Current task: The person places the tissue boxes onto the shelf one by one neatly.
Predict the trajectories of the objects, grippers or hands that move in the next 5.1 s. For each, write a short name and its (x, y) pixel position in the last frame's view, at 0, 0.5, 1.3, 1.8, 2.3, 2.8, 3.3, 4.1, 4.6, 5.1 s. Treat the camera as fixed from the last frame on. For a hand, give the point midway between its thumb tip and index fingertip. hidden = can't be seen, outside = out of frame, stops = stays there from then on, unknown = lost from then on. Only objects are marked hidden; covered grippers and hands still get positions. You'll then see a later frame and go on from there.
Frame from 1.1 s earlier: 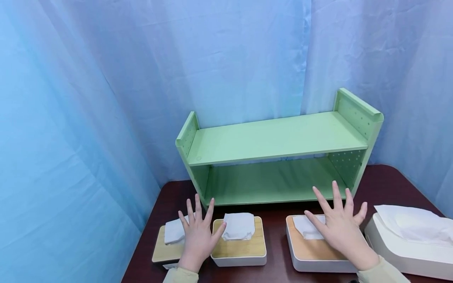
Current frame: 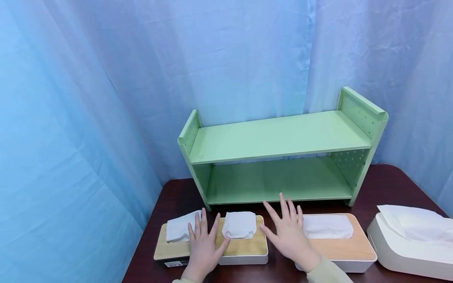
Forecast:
small white tissue box with bamboo lid: (241, 240) (241, 240) (240, 239) (240, 239) (240, 239) (240, 218) (243, 207) (241, 205) (239, 199) (238, 192)
left hand: (229, 224) (237, 235) (240, 241) (238, 243) (237, 243) (237, 223) (239, 211) (238, 208) (236, 201) (234, 194)
right hand: (265, 212) (251, 226) (250, 241) (252, 242) (255, 243) (256, 222) (258, 210) (257, 207) (256, 200) (255, 194)

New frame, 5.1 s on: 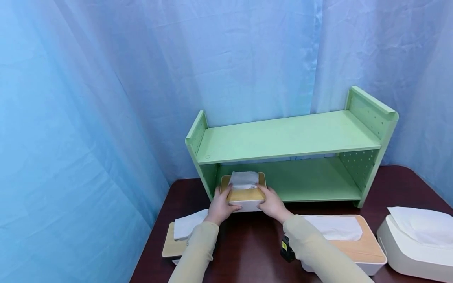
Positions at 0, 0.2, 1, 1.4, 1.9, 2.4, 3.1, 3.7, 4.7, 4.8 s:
small white tissue box with bamboo lid: (244, 192) (243, 190) (242, 189) (242, 184) (242, 179) stops
left hand: (241, 194) (239, 194) (243, 210) (243, 205) (244, 198) (243, 195) (246, 200) (264, 215) (300, 231) (306, 234)
right hand: (261, 194) (261, 194) (259, 214) (258, 205) (257, 197) (257, 194) (261, 197) (284, 215) (349, 225) (352, 226)

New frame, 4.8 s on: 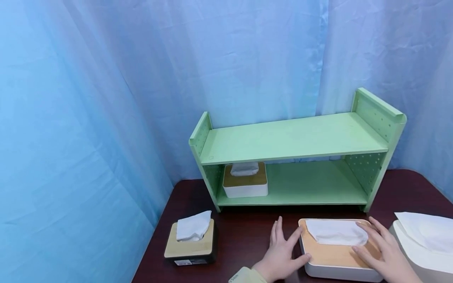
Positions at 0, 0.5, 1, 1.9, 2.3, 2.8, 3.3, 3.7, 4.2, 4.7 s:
long white tissue box with orange wood lid: (343, 248) (343, 247) (343, 247) (341, 247) (332, 236) (315, 215) (311, 208) (311, 207) (308, 200) (306, 191)
left hand: (309, 237) (322, 245) (322, 247) (321, 246) (314, 238) (300, 221) (296, 214) (297, 212) (295, 200) (292, 190)
right hand: (357, 231) (363, 238) (361, 243) (360, 242) (351, 233) (333, 217) (328, 210) (328, 208) (326, 198) (324, 189)

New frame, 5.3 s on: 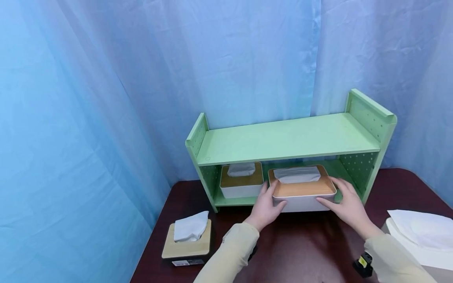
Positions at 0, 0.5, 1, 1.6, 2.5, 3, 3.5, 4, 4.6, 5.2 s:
long white tissue box with orange wood lid: (302, 188) (302, 187) (302, 183) (302, 177) stops
left hand: (285, 189) (299, 216) (301, 212) (300, 200) (300, 195) (299, 200) (291, 214) (276, 225) (220, 227) (184, 233)
right hand: (325, 187) (322, 206) (319, 203) (318, 192) (317, 186) (317, 193) (315, 211) (314, 227) (313, 233) (285, 228)

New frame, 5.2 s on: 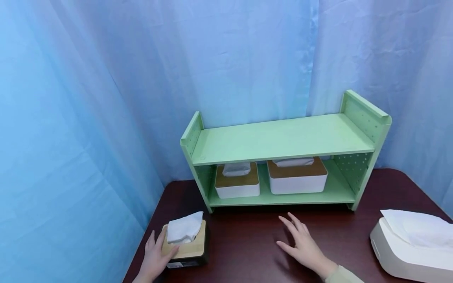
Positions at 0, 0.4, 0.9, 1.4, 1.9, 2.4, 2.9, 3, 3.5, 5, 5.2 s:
black tissue box with light wood lid: (183, 243) (183, 243) (190, 243) (204, 241) (219, 241) (236, 241) (246, 240) (248, 240) (257, 240) (263, 239) (255, 226)
left hand: (178, 234) (178, 241) (185, 242) (201, 240) (215, 239) (232, 238) (243, 238) (246, 239) (254, 240) (252, 243) (246, 234)
right hand: (281, 228) (265, 225) (248, 233) (247, 235) (247, 237) (251, 239) (259, 242) (261, 242) (269, 242) (275, 243) (271, 233)

